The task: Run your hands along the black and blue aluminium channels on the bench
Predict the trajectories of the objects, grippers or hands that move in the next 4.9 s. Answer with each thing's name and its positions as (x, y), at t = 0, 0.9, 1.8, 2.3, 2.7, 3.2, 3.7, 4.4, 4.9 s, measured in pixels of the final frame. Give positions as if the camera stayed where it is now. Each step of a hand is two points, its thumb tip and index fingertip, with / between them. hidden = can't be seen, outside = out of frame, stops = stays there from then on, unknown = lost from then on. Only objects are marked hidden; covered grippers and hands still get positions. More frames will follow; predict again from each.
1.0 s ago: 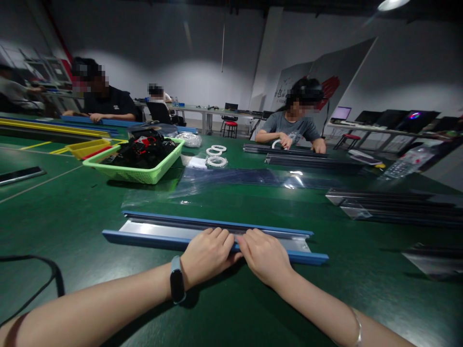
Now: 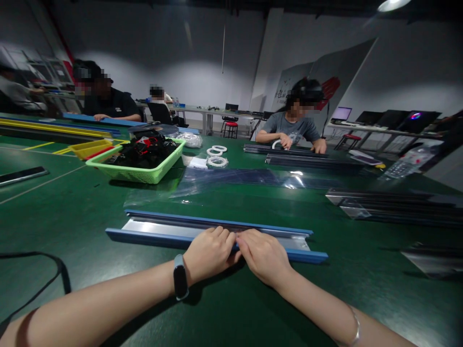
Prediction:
blue aluminium channel with silver interior: (214, 233) (214, 234) (214, 233) (214, 234) (213, 233) (210, 235) (205, 234) (203, 229) (200, 230)
right hand: (241, 242)/(237, 241) (241, 241)/(242, 245) (241, 240)/(243, 247) (242, 242)/(244, 249) (244, 238)/(246, 244) (242, 237)/(248, 241) stops

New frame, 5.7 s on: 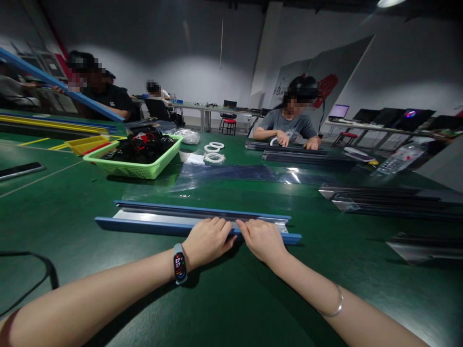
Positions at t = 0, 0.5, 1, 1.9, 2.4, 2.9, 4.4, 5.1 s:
right hand: (239, 223)/(246, 231) (239, 221)/(246, 229) (235, 230)/(241, 232) (238, 228)/(241, 227) (239, 232)/(249, 234) stops

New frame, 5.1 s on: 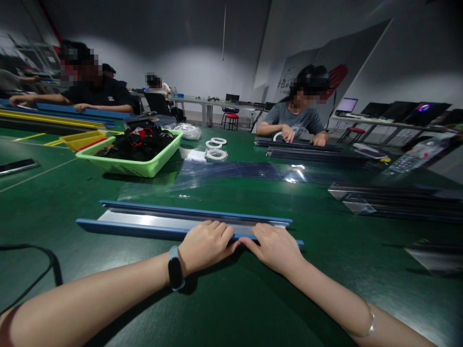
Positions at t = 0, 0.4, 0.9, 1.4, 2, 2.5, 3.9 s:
blue aluminium channel with silver interior: (192, 224) (192, 224) (192, 222) (190, 225) (190, 225) (189, 225) (180, 225)
right hand: (244, 239)/(256, 239) (243, 240)/(256, 238) (243, 237)/(257, 237) (243, 240)/(257, 238) (244, 239)/(252, 231) stops

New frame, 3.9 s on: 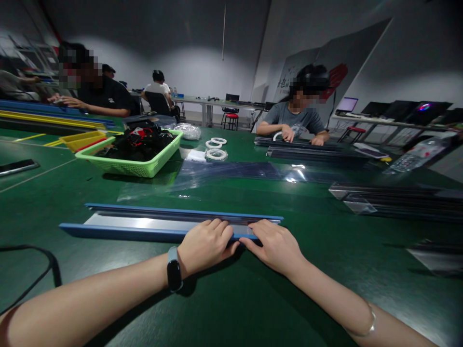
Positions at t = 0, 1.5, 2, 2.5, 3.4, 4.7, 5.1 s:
blue aluminium channel with silver interior: (179, 226) (174, 226) (174, 226) (172, 228) (170, 226) (162, 227) (157, 228)
right hand: (245, 239)/(250, 232) (243, 239)/(257, 239) (243, 240)/(256, 237) (247, 241)/(263, 240) (243, 243)/(257, 241) (244, 242)/(249, 239) (242, 248)/(241, 237)

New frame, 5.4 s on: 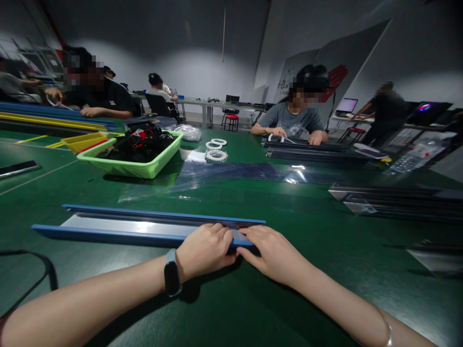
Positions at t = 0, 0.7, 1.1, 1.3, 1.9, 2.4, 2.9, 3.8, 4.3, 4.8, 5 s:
blue aluminium channel with silver interior: (158, 228) (171, 229) (172, 229) (173, 228) (189, 227) (195, 226) (208, 226) (225, 229) (225, 229) (235, 228) (241, 227)
left hand: (235, 252)/(228, 244) (239, 250)/(222, 243) (240, 246)/(222, 242) (238, 248)/(220, 242) (238, 244)/(219, 238) (237, 245)/(221, 238) (238, 242)/(220, 235) (236, 240)/(221, 236) (236, 240)/(220, 236) (235, 239)/(219, 233) (234, 239)/(217, 234)
right hand: (243, 250)/(239, 238) (255, 255)/(251, 237) (246, 250)/(239, 237) (245, 248)/(241, 238) (247, 252)/(245, 235) (246, 247)/(244, 233) unknown

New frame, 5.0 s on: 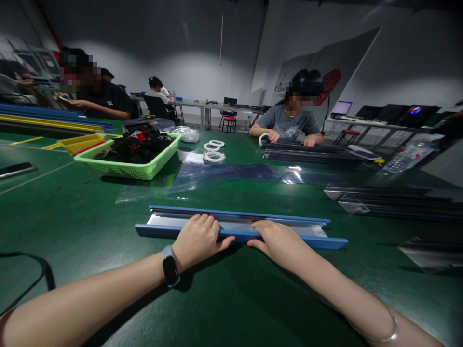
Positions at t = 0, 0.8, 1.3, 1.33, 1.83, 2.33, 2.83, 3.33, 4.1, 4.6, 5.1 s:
blue aluminium channel with silver interior: (238, 227) (246, 227) (254, 226) (254, 226) (263, 226) (276, 226) (282, 227) (290, 227) (297, 223) (305, 223) (318, 225)
left hand: (231, 238)/(215, 234) (231, 238)/(218, 231) (232, 236)/(215, 231) (232, 236)/(216, 231) (231, 236)/(218, 230) (232, 234)/(216, 230) (230, 237)/(217, 230) (230, 235)/(218, 231) (226, 227)/(224, 226) (232, 234)/(233, 223) (226, 229)/(223, 219)
right hand: (250, 242)/(250, 229) (246, 242)/(246, 227) (242, 244)/(242, 226) (241, 244)/(241, 225) (247, 240)/(246, 226) (254, 240)/(255, 228) (246, 239)/(245, 225) (248, 241)/(249, 227) (244, 237)/(249, 228) (237, 232)/(236, 215) (244, 226)/(254, 208)

